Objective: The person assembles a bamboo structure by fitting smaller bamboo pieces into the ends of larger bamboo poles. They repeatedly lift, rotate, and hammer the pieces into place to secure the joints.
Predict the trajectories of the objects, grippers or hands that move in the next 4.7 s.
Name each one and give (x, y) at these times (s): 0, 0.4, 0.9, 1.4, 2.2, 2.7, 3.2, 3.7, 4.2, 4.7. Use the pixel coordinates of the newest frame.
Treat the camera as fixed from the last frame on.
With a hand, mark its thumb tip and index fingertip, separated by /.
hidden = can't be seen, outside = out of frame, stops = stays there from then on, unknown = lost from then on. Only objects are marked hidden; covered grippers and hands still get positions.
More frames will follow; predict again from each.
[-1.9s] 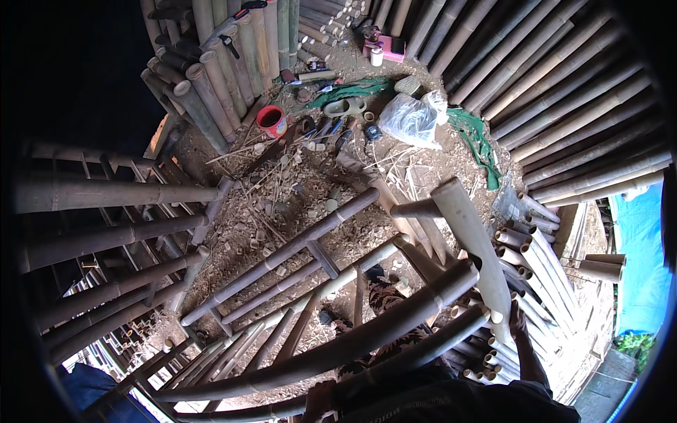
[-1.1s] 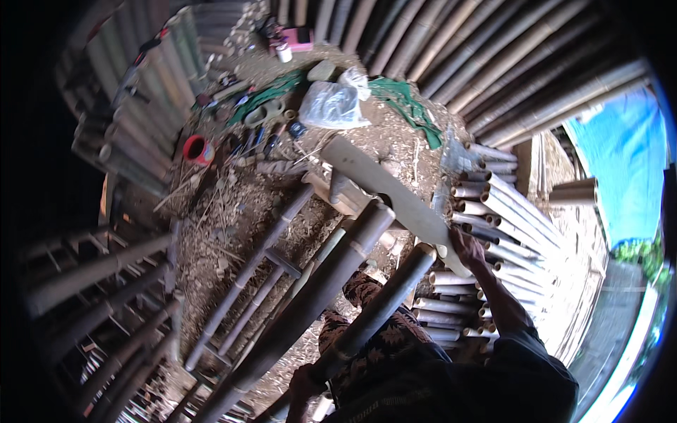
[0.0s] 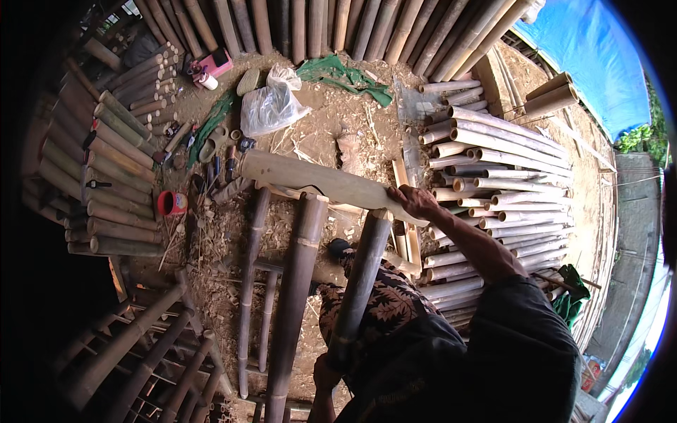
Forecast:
short worn bamboo mallet: hidden hidden hidden (406, 262) (379, 259) (448, 326) (301, 364) (277, 378) stops
long brown bamboo pole: (293, 296) (293, 296) (293, 296) (278, 285) (232, 285) (280, 327) (282, 355) (291, 330) (286, 301) (288, 298)
left hand: (350, 365)/(337, 357) (349, 366)/(335, 358) (347, 368)/(331, 357) (293, 356)/(262, 340) (286, 362)/(257, 348) (290, 380)/(265, 370) (291, 386)/(266, 372) (289, 389)/(266, 378) (289, 387)/(268, 373) (287, 385)/(267, 372)
right hand: (394, 194)/(394, 184) (389, 186)/(384, 186) (384, 193)/(377, 191) (436, 283)/(446, 268) (397, 271)/(403, 260) (423, 332)/(412, 326) (335, 394)/(332, 376) (312, 400)/(307, 383) (302, 407)/(300, 391) (303, 409)/(304, 391)

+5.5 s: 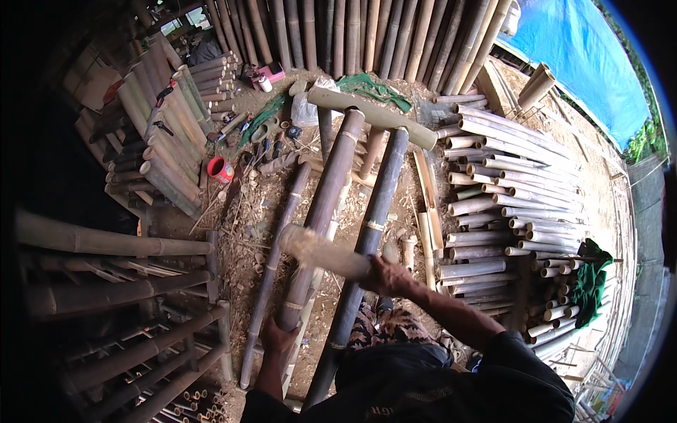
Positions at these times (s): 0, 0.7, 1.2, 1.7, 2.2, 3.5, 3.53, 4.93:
short worn bamboo mallet: (333, 257) (411, 175) (373, 143) (325, 140) (324, 141) (335, 142) (336, 143) (345, 145)
long brown bamboo pole: (309, 249) (320, 213) (313, 225) (322, 222) (319, 224) (316, 218) (318, 222) (311, 243)
left hand: (298, 329)/(274, 312) (339, 212)/(315, 201) (338, 210)/(313, 200) (342, 211)/(316, 198) (338, 214)/(314, 205) (338, 210)/(313, 202) (338, 211)/(314, 203) (335, 199)/(319, 195)
right hand: (361, 285)/(367, 254) (432, 201)/(434, 182) (417, 162)/(407, 140) (369, 146)/(361, 133) (370, 142)/(363, 133) (377, 150)/(376, 141) (376, 151)/(374, 141) (383, 152)/(375, 135)

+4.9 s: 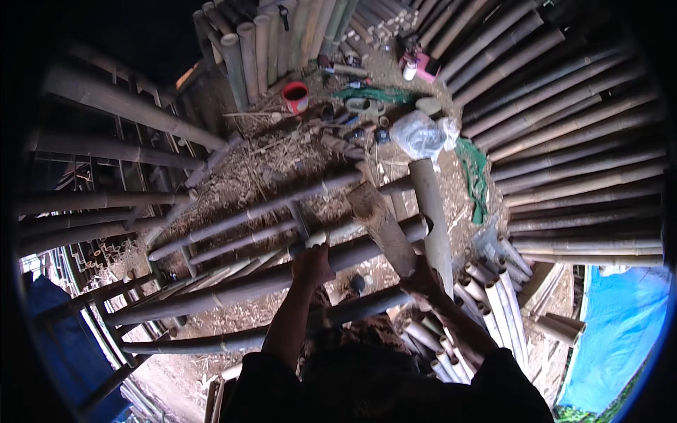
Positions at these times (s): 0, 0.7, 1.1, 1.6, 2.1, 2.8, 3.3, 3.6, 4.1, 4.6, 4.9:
short worn bamboo mallet: (387, 235) (451, 254) (481, 303) (448, 276) (426, 278) (429, 272) (422, 296) (421, 286) (447, 198) (390, 164) (391, 163)
long brown bamboo pole: (275, 278) (297, 262) (302, 266) stops
long dark bamboo pole: (275, 333) (275, 333) (329, 317) (308, 322) stops
left hand: (329, 265)/(323, 245) (327, 271)/(320, 240) (391, 298)/(382, 274) (415, 261)/(401, 258) (423, 259)/(406, 258) (427, 262)/(411, 260) (429, 264)/(411, 261) (428, 264)/(411, 261) (434, 268)/(412, 262) stops
right hand: (401, 281)/(416, 257) (435, 304)/(459, 285) (479, 334)/(491, 317) (466, 292)/(459, 283) (438, 291)/(432, 284) (447, 293)/(436, 287) (438, 303)/(434, 299) (443, 303)/(435, 299) (467, 218)/(462, 197) (414, 178)/(410, 165) (419, 183)/(415, 167)

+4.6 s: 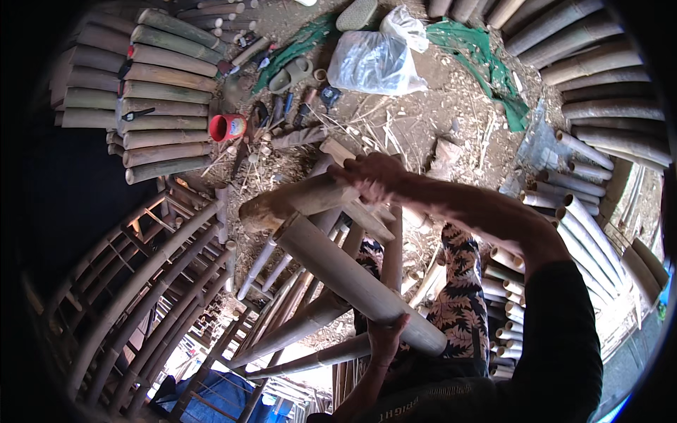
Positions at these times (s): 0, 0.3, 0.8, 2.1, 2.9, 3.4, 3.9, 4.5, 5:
short worn bamboo mallet: (305, 199) (306, 196) (468, 269) (356, 206) (352, 218) (349, 225) (503, 291) (461, 303) (439, 309)
pale bamboo post with holes: (360, 286) (359, 284) (362, 281) (389, 252) stops
left hand: (407, 316)/(386, 304) (408, 316)/(385, 302) (412, 310)/(388, 295) (350, 295)/(326, 275) (340, 293)/(326, 282) (339, 295)/(325, 281) (402, 327)/(391, 309) (407, 323)/(395, 306) (397, 323)/(386, 303)
right hand: (354, 186)/(340, 172) (367, 187)/(350, 167) (488, 301)/(488, 269) (392, 245)/(385, 194) (360, 251)/(367, 205) (351, 254)/(362, 213) (494, 308)/(498, 293) (459, 322)/(468, 293) (438, 321)/(447, 304)

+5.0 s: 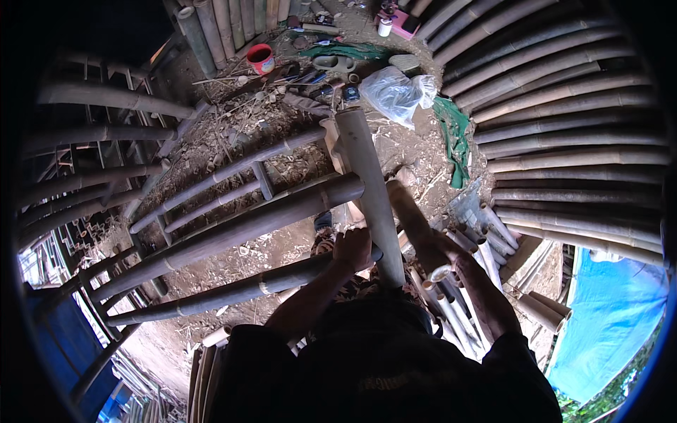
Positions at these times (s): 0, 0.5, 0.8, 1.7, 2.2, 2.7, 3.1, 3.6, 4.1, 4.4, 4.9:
short worn bamboo mallet: (418, 229) (401, 147) (390, 152) (412, 204) (441, 230) (427, 246) (429, 167) (405, 162) (389, 164) (388, 172) (407, 154)
left hand: (366, 253)/(360, 230) (330, 203)/(335, 180) (330, 204)/(338, 177) (333, 204)/(342, 176) (356, 262)/(350, 236) (353, 269)/(351, 247) (332, 209)/(331, 181) stops
right hand: (421, 235)/(420, 232) (406, 151)/(405, 154) (390, 155)/(391, 156) (419, 216)/(417, 214) (438, 241)/(434, 244) (428, 248)/(424, 252) (429, 176)/(420, 185) (393, 164)/(393, 169) (391, 165)/(392, 166) (394, 172)/(393, 182) (408, 162)/(407, 162)

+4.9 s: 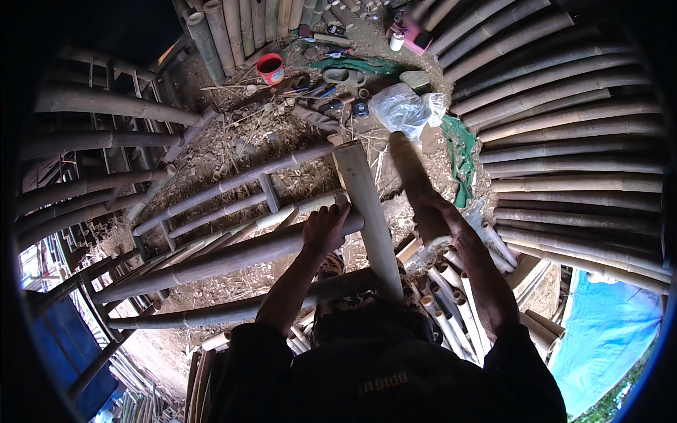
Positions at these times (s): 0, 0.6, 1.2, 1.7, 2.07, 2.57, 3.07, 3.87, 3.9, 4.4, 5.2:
short worn bamboo mallet: (419, 188) (438, 266) (433, 264) (407, 231) (416, 207) (408, 201) (334, 144) (330, 148) (338, 151) (437, 248) (379, 244)
pale bamboo post with holes: (373, 219) (373, 219) (373, 219) (373, 219) (373, 219) (368, 220) (366, 230) (366, 233) (366, 235) (367, 216) (361, 193)
left hand: (339, 236)/(345, 207) (358, 287)/(359, 262) (358, 290)/(364, 266) (335, 230)/(335, 210) (339, 236)/(342, 212) (360, 222)/(344, 196) (363, 179)/(336, 170) (370, 183)/(338, 170) (369, 181)/(337, 169) (367, 234)/(340, 219) (249, 266)/(242, 239)
right hand: (420, 198)/(418, 194) (432, 275)/(428, 283) (431, 273)/(424, 284) (416, 238)/(414, 238) (417, 213)/(415, 217) (415, 221)/(414, 202) (387, 189)/(387, 150) (388, 184)/(381, 150) (390, 186)/(383, 154) (425, 269)/(423, 267) (377, 299)/(395, 274)

